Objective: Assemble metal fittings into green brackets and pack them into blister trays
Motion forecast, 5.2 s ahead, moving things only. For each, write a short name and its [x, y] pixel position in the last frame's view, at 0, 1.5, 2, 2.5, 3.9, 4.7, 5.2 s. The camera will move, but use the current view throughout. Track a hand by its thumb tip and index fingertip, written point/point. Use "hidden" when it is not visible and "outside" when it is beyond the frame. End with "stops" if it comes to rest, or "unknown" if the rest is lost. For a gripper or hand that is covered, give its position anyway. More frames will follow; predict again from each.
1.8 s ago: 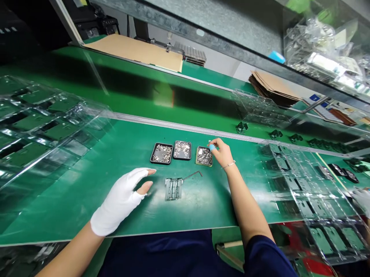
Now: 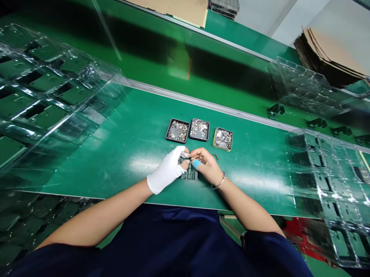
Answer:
green bracket: [189, 171] [244, 99] [252, 102] stops
green bracket: hidden hidden hidden [137, 154] [181, 169] stops
small metal fitting: hidden hidden hidden hidden hidden [190, 190] [182, 191]
left hand: [189, 159]/[190, 155] [39, 110]/[57, 110] unknown
right hand: [192, 162]/[191, 157] [252, 96]/[250, 95] [242, 129]/[241, 123] [213, 126]/[210, 118] [195, 169]/[190, 154] [197, 194]/[186, 195] [190, 193]/[182, 193]

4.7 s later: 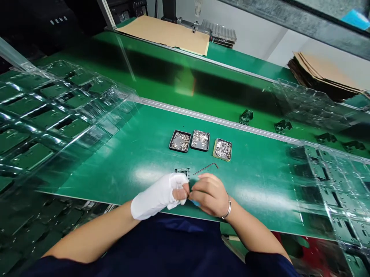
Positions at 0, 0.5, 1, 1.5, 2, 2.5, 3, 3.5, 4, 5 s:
green bracket: [182, 174] [182, 174] [181, 182] [181, 183] [181, 181] [184, 180] [182, 174] [183, 175] [180, 175] [183, 179]
small metal fitting: [188, 195] [181, 197] [186, 176] [185, 178] [186, 176] hidden hidden hidden hidden hidden
left hand: [191, 194]/[185, 193] [176, 187]/[177, 194] [183, 185]/[187, 167] [182, 188]/[184, 173] [184, 185]/[187, 171] [184, 176]/[188, 171] [183, 176]/[184, 164] [175, 174]/[175, 160] [180, 173]/[182, 170] [184, 182]/[187, 168]
right hand: [195, 200]/[185, 200] [188, 199]/[181, 199] [189, 178]/[187, 179] [189, 179]/[188, 180] [190, 176]/[188, 177] [191, 179]/[188, 179] [205, 151]/[202, 151] [201, 143]/[197, 143] [191, 167]/[191, 169] [192, 174]/[190, 175]

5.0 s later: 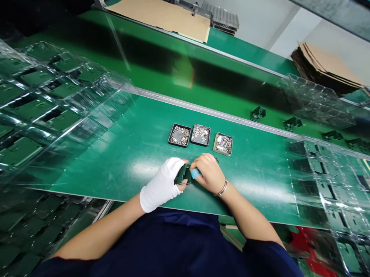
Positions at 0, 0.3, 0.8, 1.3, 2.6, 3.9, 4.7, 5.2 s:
green bracket: [184, 175] [183, 175] [183, 179] [182, 179] [183, 177] [178, 169] stops
black hex key: [216, 159] [216, 159] [216, 159] [216, 159] [216, 159] [188, 164] [189, 167] [189, 170]
left hand: [185, 178]/[188, 163] [188, 181]/[188, 161] [181, 168]/[180, 173] [181, 167]/[181, 173] [182, 166]/[182, 171] [176, 178]/[175, 160] stops
right hand: [193, 169]/[190, 170] [193, 168]/[187, 164] [192, 176]/[184, 173] [192, 176]/[185, 173] [192, 173]/[186, 170] [197, 170]/[190, 169] [196, 175]/[190, 173] [198, 176]/[190, 173]

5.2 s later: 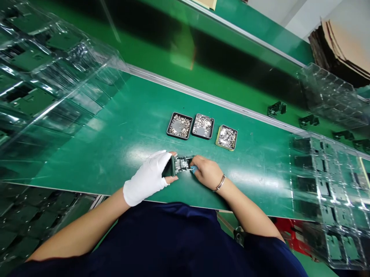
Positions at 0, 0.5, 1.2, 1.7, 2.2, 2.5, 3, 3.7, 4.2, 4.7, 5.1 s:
green bracket: [179, 165] [182, 169] [192, 172] [193, 175] [193, 175] [193, 175] [193, 175] [193, 175] [193, 175] [191, 174] [190, 173]
black hex key: [189, 165] [208, 153] stops
small metal fitting: hidden hidden hidden hidden [199, 161] [194, 158] [195, 157] [192, 147] [196, 160] [191, 162] [191, 162]
left hand: [176, 175]/[176, 156] [180, 179]/[179, 156] [186, 179]/[191, 156] [187, 166]/[189, 150] [194, 166]/[191, 164] [192, 156]/[186, 160] [188, 154]/[187, 160] [187, 148]/[190, 148] [193, 159]/[190, 163] [186, 168]/[192, 161] [188, 166]/[192, 160]
right hand: [198, 170]/[189, 167] [196, 163]/[195, 164] [227, 142]/[222, 142] [226, 138]/[221, 138] [206, 157]/[201, 155] [199, 158]/[195, 158] [199, 159]/[197, 160] [216, 149]/[214, 147] [198, 163]/[196, 162] [196, 166]/[194, 168] [196, 166]/[193, 167]

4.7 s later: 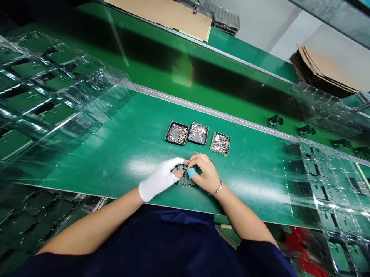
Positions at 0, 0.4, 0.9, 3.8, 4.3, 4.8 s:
green bracket: [186, 175] [184, 175] [185, 175] [250, 113] [255, 112] [255, 112]
green bracket: hidden hidden hidden hidden [151, 159] [188, 170]
right hand: [191, 168]/[189, 170] [191, 169]/[188, 170] [189, 167]/[188, 163] [251, 105]/[254, 103] [234, 115]/[236, 107] [196, 176]/[194, 156]

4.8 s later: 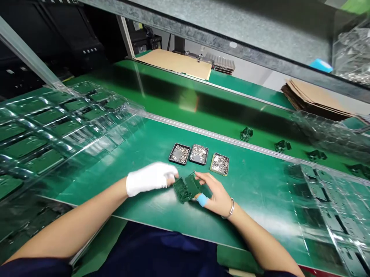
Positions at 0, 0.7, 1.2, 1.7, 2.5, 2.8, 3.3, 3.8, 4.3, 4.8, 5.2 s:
green bracket: [188, 188] [186, 186] [186, 185] [185, 185] [185, 185] [185, 187] [188, 187] [186, 193] [185, 196] [186, 196] [184, 193]
small metal fitting: hidden hidden hidden hidden [186, 214] [207, 184] [200, 185] [195, 194] [190, 193] stops
left hand: [177, 182]/[176, 181] [178, 149]/[178, 151] [180, 148]/[177, 151] [180, 151]/[178, 153] [185, 210]/[179, 218] [181, 183]/[182, 185] [177, 186]/[182, 178] [188, 203]/[190, 181] [188, 201]/[189, 188] [185, 202]/[191, 187] [183, 191]/[191, 183]
right hand: [195, 194]/[194, 174] [192, 187]/[192, 173] [194, 183]/[192, 172] [198, 180]/[195, 171] [184, 215]/[187, 214] [207, 183]/[208, 185] [200, 185]/[201, 187] [200, 183]/[201, 186] [193, 194]/[191, 195] [195, 193]/[191, 193] [192, 191]/[191, 192]

